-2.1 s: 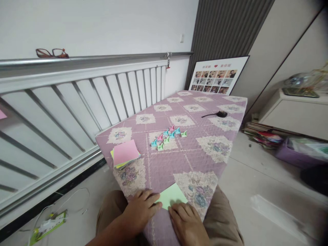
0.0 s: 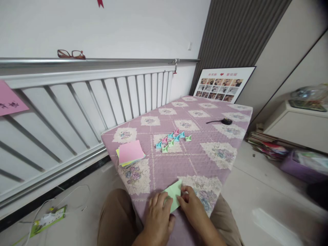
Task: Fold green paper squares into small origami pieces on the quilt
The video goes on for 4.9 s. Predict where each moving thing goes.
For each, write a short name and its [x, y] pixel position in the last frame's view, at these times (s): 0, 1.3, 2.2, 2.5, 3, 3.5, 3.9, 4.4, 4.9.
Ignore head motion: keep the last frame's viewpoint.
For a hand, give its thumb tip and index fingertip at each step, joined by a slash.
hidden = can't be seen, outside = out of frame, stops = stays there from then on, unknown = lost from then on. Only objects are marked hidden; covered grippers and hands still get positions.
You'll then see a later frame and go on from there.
left hand: [173, 216]/[173, 201] [160, 195]/[162, 197] [161, 191]/[158, 193] [160, 191]/[158, 194] [161, 191]/[158, 193] [162, 192]/[163, 192] [170, 199]/[172, 195] [166, 204]/[172, 201] [155, 203]/[162, 197]
right hand: [179, 195]/[180, 190] [177, 203]/[176, 207] [175, 197]/[177, 204] [174, 198]/[178, 204] [175, 198]/[178, 204] [175, 198]/[177, 201] [178, 200]/[176, 204] [177, 207]/[171, 203] [179, 210]/[173, 206]

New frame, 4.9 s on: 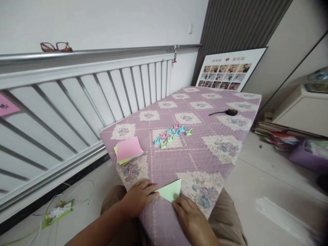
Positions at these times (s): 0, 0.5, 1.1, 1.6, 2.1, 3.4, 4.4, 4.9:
light green folded paper: [171, 190] [171, 191] [175, 190] [174, 192] [174, 194] [176, 188] [164, 152] [158, 153]
left hand: [153, 201]/[160, 195] [151, 199]/[157, 192] [173, 206]/[176, 197] [173, 207]/[177, 200] [172, 207]/[176, 202] [167, 196]/[167, 192] [164, 155]/[166, 155] [159, 155]/[162, 156]
right hand: [178, 208]/[171, 204] [180, 211]/[174, 207] [182, 212]/[172, 206] [182, 181]/[181, 174] [179, 180]/[179, 176] [177, 192]/[181, 183] [171, 147]/[171, 149] [159, 156]/[161, 157]

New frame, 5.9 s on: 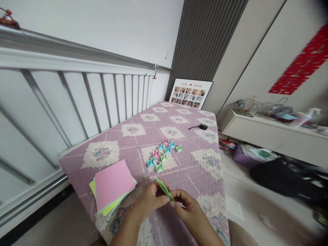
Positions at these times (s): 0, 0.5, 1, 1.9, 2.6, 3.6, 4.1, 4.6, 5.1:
light green folded paper: [165, 189] [163, 188] [167, 193] [163, 186] [168, 199] [163, 185] [162, 187] [161, 194] [163, 197]
left hand: [170, 198]/[168, 189] [168, 201]/[168, 187] [166, 202]/[168, 188] [168, 192]/[165, 181] [162, 194]/[166, 187] [160, 187]/[159, 188] [159, 185]/[159, 187] [157, 187]/[160, 185] [158, 190]/[162, 186]
right hand: [170, 201]/[169, 199] [167, 201]/[166, 199] [171, 198]/[169, 199] [174, 193]/[172, 197] [173, 193]/[172, 194] [166, 191]/[165, 178] [167, 190]/[166, 177] [167, 191]/[167, 178] [169, 194]/[164, 188]

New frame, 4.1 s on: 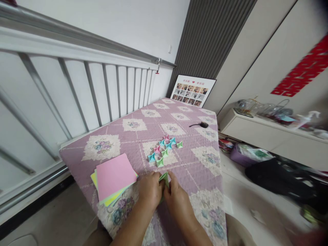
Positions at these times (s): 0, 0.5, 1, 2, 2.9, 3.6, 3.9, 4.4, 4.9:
light green folded paper: [164, 181] [163, 187] [164, 191] [167, 196] [173, 187] [175, 190] [175, 190] [178, 191] [180, 191]
left hand: [161, 180]/[160, 181] [158, 181]/[161, 179] [159, 184]/[164, 180] [159, 195]/[166, 186] [165, 182]/[165, 177] [166, 179]/[164, 183] [166, 180]/[163, 183] [167, 182]/[164, 184] [169, 183]/[165, 185]
right hand: [169, 185]/[168, 172] [169, 185]/[169, 173] [171, 188]/[165, 182] [173, 198]/[165, 183] [169, 183]/[165, 179] [166, 182]/[165, 186] unknown

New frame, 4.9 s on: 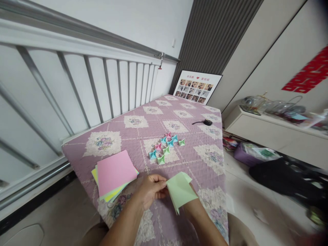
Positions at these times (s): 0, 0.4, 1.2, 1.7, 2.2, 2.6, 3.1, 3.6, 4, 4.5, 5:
light green folded paper: [181, 190] [179, 189] [180, 192] [178, 193] [176, 190] [174, 187] [173, 183] [169, 194] [169, 199] [176, 215] [175, 214]
left hand: [169, 181]/[166, 182] [169, 181]/[166, 183] [167, 186]/[170, 185] [169, 185]/[168, 185] [167, 184]/[167, 189] [165, 183]/[167, 180] [173, 190]/[171, 184] [159, 188]/[165, 184] [162, 191]/[168, 188] [166, 212]/[173, 199] [165, 218]/[170, 201]

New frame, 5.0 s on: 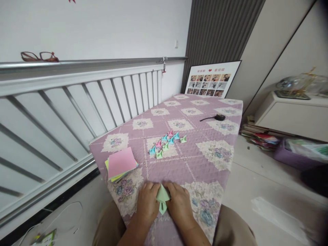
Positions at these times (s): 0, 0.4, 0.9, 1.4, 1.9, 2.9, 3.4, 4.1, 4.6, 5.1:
light green folded paper: [162, 197] [162, 198] [162, 199] [160, 198] [168, 208] [149, 232] outside outside [156, 244] [153, 238]
left hand: [154, 198]/[161, 187] [154, 198]/[160, 188] [155, 197]/[160, 187] [155, 188]/[157, 188] [157, 210]/[161, 191] unknown
right hand: [171, 195]/[163, 187] [169, 195]/[160, 183] [168, 195]/[159, 184] [164, 193]/[163, 181] [175, 207]/[173, 193] outside/[153, 232] [170, 234]/[171, 244] [168, 235]/outside [168, 235]/outside [168, 238]/outside

